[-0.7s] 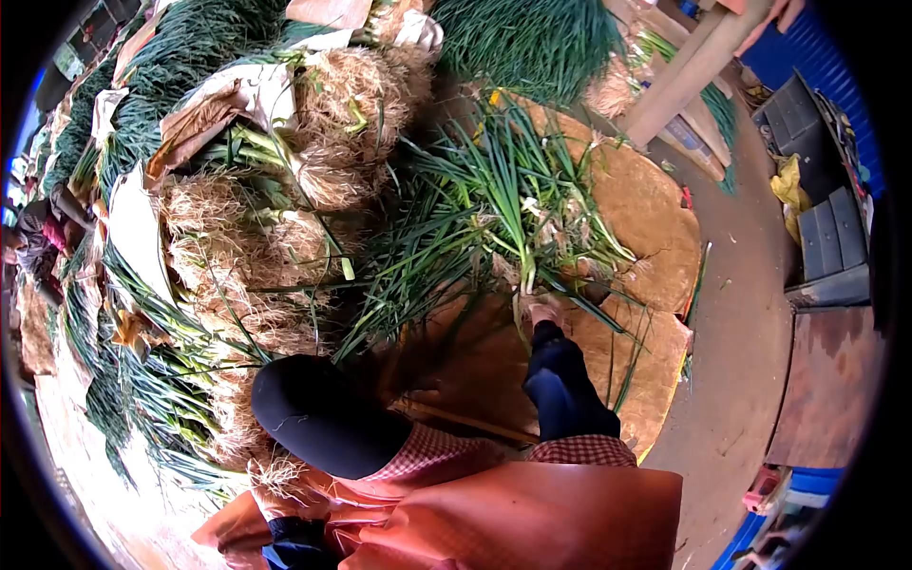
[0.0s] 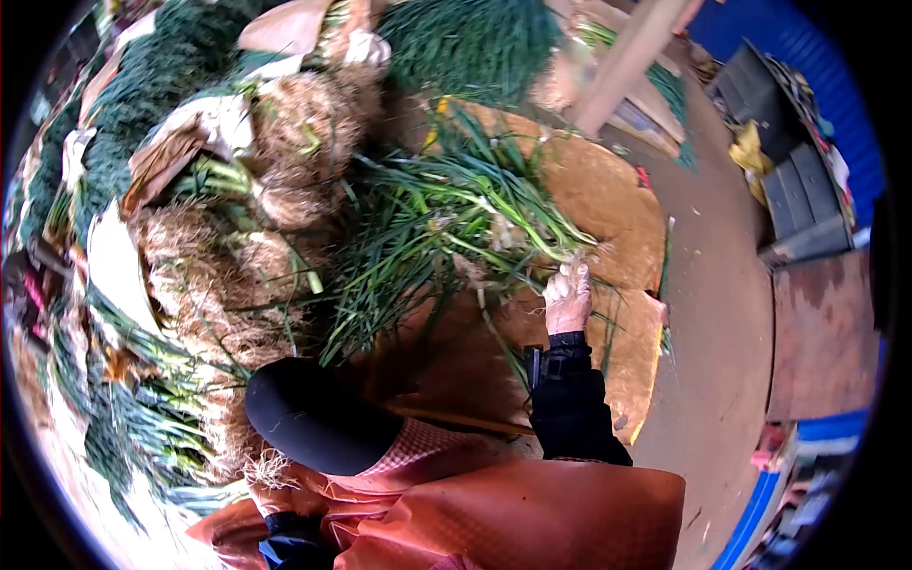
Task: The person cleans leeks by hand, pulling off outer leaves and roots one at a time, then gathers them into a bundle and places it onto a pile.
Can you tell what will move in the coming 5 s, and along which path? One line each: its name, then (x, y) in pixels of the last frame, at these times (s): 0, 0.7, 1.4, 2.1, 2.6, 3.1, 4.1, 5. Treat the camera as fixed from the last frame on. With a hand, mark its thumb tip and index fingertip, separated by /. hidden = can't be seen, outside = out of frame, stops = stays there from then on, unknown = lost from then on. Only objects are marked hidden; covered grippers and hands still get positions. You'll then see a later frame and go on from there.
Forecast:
small handful of leeks with white roots: (534, 231) (742, 372) (755, 395) (758, 392) (785, 344) (716, 297) (600, 294) hidden
bunch of long leeks with roots: (245, 480) (245, 436) (245, 433) (241, 422) (234, 414) (233, 424) (242, 458) (227, 527)
left hand: (267, 471)/(258, 461) (265, 437)/(255, 422) (269, 419)/(262, 404) (254, 422)/(250, 408) (254, 419)/(249, 405) (262, 434)/(253, 418) (210, 487)/(198, 470) (262, 520)/(258, 511)
right hand: (589, 267)/(569, 268) (794, 367)/(800, 351) (798, 393)/(810, 392) (796, 403)/(806, 381) (807, 391)/(812, 370) (694, 382)/(693, 362) (518, 393)/(512, 397) (261, 266)/(253, 254)

